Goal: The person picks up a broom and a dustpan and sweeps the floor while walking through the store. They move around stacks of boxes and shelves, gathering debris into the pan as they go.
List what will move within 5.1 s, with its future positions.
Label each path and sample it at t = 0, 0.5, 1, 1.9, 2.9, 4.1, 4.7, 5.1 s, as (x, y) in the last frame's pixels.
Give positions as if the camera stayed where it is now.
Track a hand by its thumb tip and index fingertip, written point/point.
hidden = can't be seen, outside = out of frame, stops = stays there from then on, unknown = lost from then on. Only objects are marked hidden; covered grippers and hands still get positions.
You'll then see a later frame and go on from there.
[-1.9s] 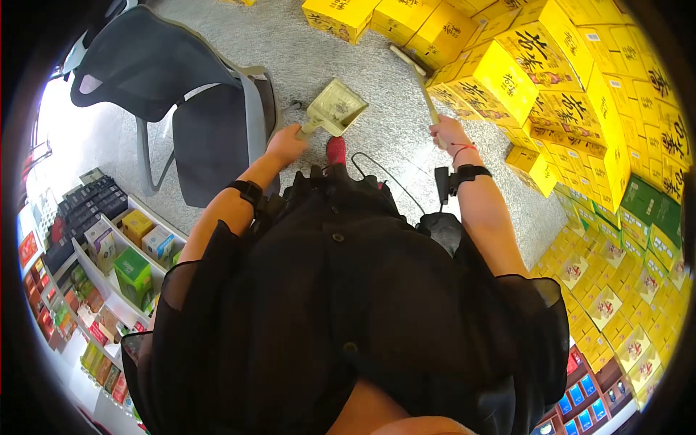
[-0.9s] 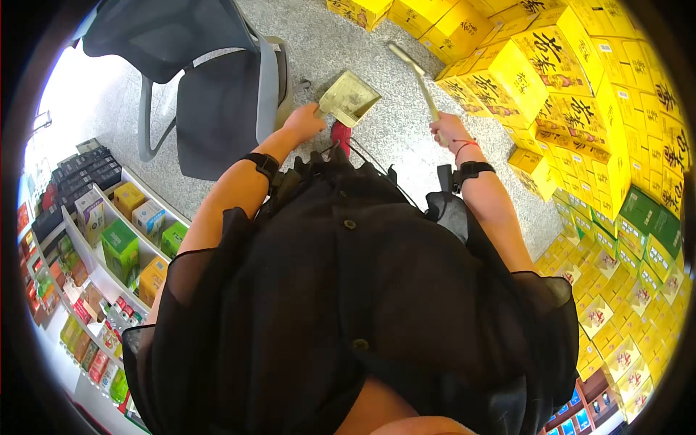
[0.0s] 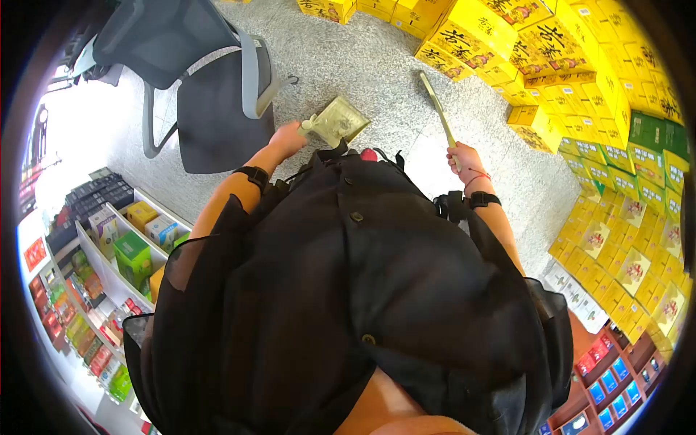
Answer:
pale green long-handled dustpan: (338, 122) (314, 129) (291, 153) (277, 212) (223, 223) (196, 253) (180, 258) (170, 253)
pale green broom: (439, 111) (362, 156) (377, 221) (297, 277) (243, 282) (204, 300) (167, 283) (179, 296)
left hand: (304, 140)/(301, 132) (283, 148)/(283, 139) (262, 160)/(267, 153) (248, 205)/(260, 195) (200, 215)/(207, 209) (181, 235)/(189, 233) (169, 243)/(177, 244) (158, 235)/(166, 236)
right hand: (448, 150)/(449, 144) (386, 214)/(392, 198) (360, 261)/(368, 256) (279, 318)/(293, 310) (218, 309)/(233, 306) (185, 299)/(194, 298) (153, 292)/(161, 289) (164, 292)/(170, 292)

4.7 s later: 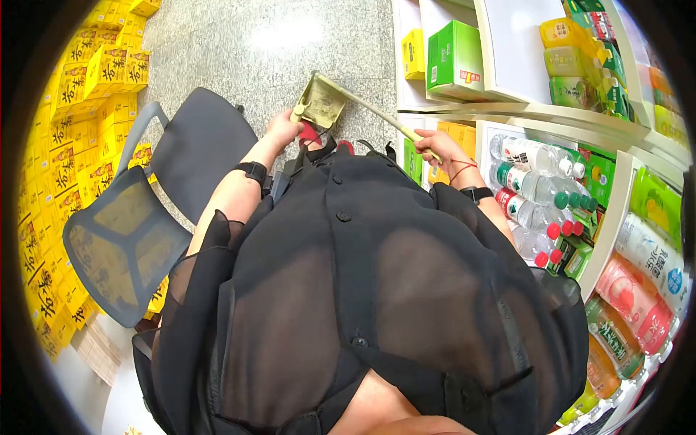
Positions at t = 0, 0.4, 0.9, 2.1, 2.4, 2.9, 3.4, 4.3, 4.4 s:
pale green long-handled dustpan: (322, 103) (318, 122) (308, 146) (314, 220) (334, 246) (329, 266) (303, 291) (261, 331) (258, 335)
pale green broom: (378, 113) (404, 91) (362, 167) (375, 242) (401, 252) (379, 268) (354, 259) (282, 306) (277, 320)
left hand: (299, 127)/(301, 116) (288, 149)/(290, 137) (287, 177)/(290, 166) (292, 237)/(292, 229) (310, 263)/(311, 253) (304, 289)/(303, 279) (286, 317)/(283, 308) (263, 350)/(259, 343) (262, 353)/(258, 347)
right hand: (418, 145)/(414, 135) (422, 131)/(419, 121) (399, 203)/(397, 187) (396, 285)/(399, 266) (408, 280)/(407, 270) (410, 296)/(408, 278) (375, 284)/(372, 276) (308, 315)/(307, 311) (303, 329)/(301, 323)

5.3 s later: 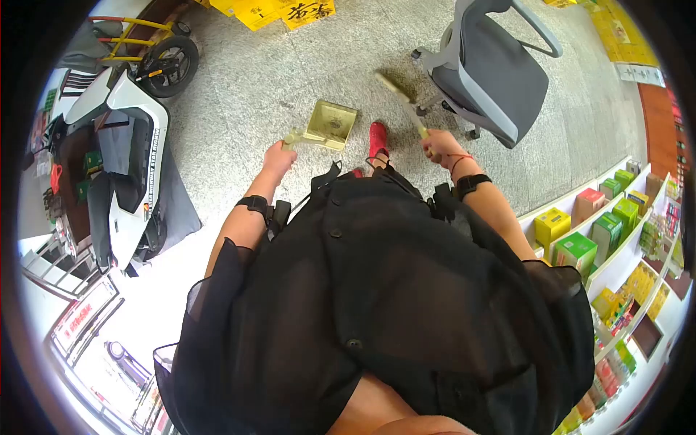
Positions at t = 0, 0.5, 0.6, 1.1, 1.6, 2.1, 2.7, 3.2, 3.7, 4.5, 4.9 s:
pale green long-handled dustpan: (331, 125) (332, 71) (330, 65) (321, 51) (282, 39) (276, 26) (273, 26) (243, 49) (204, 73) (176, 95) (172, 75)
pale green broom: (408, 108) (391, 45) (404, 26) (371, 38) outside outside (334, 22) outside (229, 31) (187, 65) (175, 19)
left hand: (294, 155)/(292, 147) (301, 106)/(299, 100) (301, 100)/(298, 95) (297, 77)/(294, 75) (253, 69)/(253, 68) (242, 73)/(242, 74) (251, 60)/(250, 63) (230, 79)/(229, 83) (199, 99)/(199, 100) (173, 120)/(174, 121) (161, 113)/(164, 112)
right hand: (422, 143)/(423, 139) (439, 76)/(430, 69) (432, 61)/(427, 56) (409, 61)/(403, 58) (401, 10)/(401, 8) outside (380, 28)/(374, 24) outside (265, 9)/(261, 13) (208, 40)/(210, 44) (191, 12)/(191, 13)

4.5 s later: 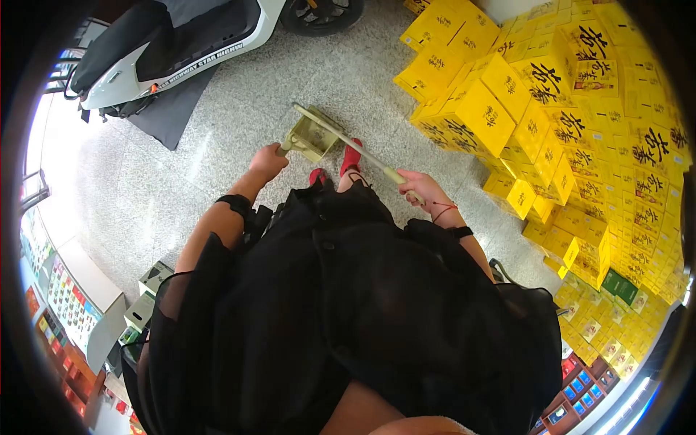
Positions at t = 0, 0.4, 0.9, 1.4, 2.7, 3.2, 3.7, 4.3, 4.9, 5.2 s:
pale green long-handled dustpan: (312, 135) (333, 100) (352, 51) (356, 43) (331, 44) (276, 62) (259, 90) (264, 143) (233, 162) (200, 136)
pale green broom: (360, 150) (412, 59) (410, 59) (430, 9) (373, 61) (364, 62) (286, 117) (343, 228) (260, 206) (255, 144)
left hand: (284, 161)/(282, 153) (283, 130)/(283, 125) (310, 82)/(305, 79) (312, 71)/(307, 69) (280, 67)/(278, 66) (228, 85)/(231, 80) (219, 104)/(223, 100) (219, 147)/(228, 136) (193, 163)/(198, 154) (158, 151)/(163, 142)
right hand: (402, 188)/(394, 174) (428, 92)/(423, 81) (437, 92)/(429, 84) (454, 37)/(448, 31) (399, 106)/(396, 89) (366, 109)/(369, 101) (294, 161)/(297, 148) (319, 260)/(329, 251) (261, 253)/(270, 236) (250, 188)/(253, 182)

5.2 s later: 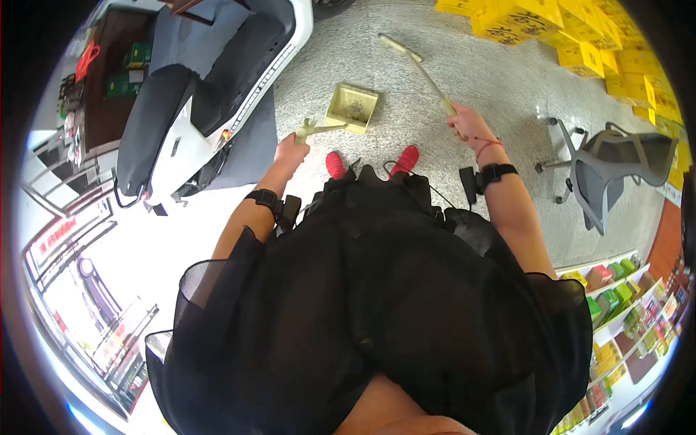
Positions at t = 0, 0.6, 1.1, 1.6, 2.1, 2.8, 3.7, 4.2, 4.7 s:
pale green long-handled dustpan: (351, 109) (265, 135) (251, 145) (256, 152) (266, 164) (258, 208) (323, 236) (351, 290) (357, 307)
pale green broom: (428, 79) (299, 131) (293, 68) (285, 144) (302, 94) (293, 199) (355, 288) (397, 322) (379, 342)
left hand: (306, 149)/(303, 140) (246, 176)/(245, 170) (235, 202)/(235, 197) (243, 208)/(243, 206) (246, 222)/(245, 221) (238, 241)/(238, 236) (281, 242)/(286, 233) (313, 288)/(319, 281) (319, 303)/(324, 297)
right hand: (448, 122)/(445, 116) (343, 160)/(339, 145) (308, 94)/(307, 81) (324, 155)/(313, 145) (325, 121)/(322, 105) (330, 244)/(327, 224) (358, 328)/(366, 314) (380, 332)/(383, 329) (371, 364)/(378, 354)

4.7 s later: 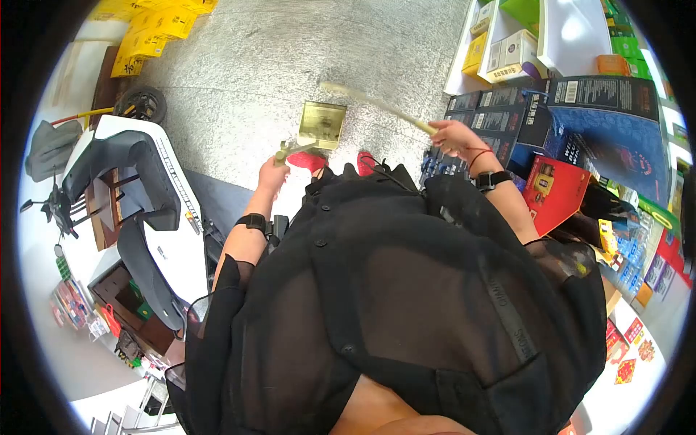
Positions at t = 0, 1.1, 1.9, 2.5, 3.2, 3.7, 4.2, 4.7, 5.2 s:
pale green long-handled dustpan: (322, 125) (330, 154) (324, 192) (353, 240) (365, 280) (355, 304) (341, 329) (334, 352) (334, 361)
pale green broom: (388, 108) (395, 172) (375, 222) (429, 237) (422, 282) (402, 291) (384, 326) (365, 342) (343, 334)
left hand: (286, 169)/(286, 161) (296, 190)/(297, 183) (296, 228)/(296, 219) (326, 259)/(325, 251) (332, 305)/(330, 299) (332, 331)/(331, 325) (329, 347)/(326, 343) (332, 366)/(330, 361) (338, 376)/(336, 372)
right hand: (436, 139)/(428, 126) (433, 219)/(432, 201) (399, 264)/(400, 250) (436, 267)/(436, 258) (443, 310)/(443, 295) (419, 316)/(421, 301) (415, 347)/(416, 332) (395, 355)/(391, 341) (375, 340)/(370, 327)

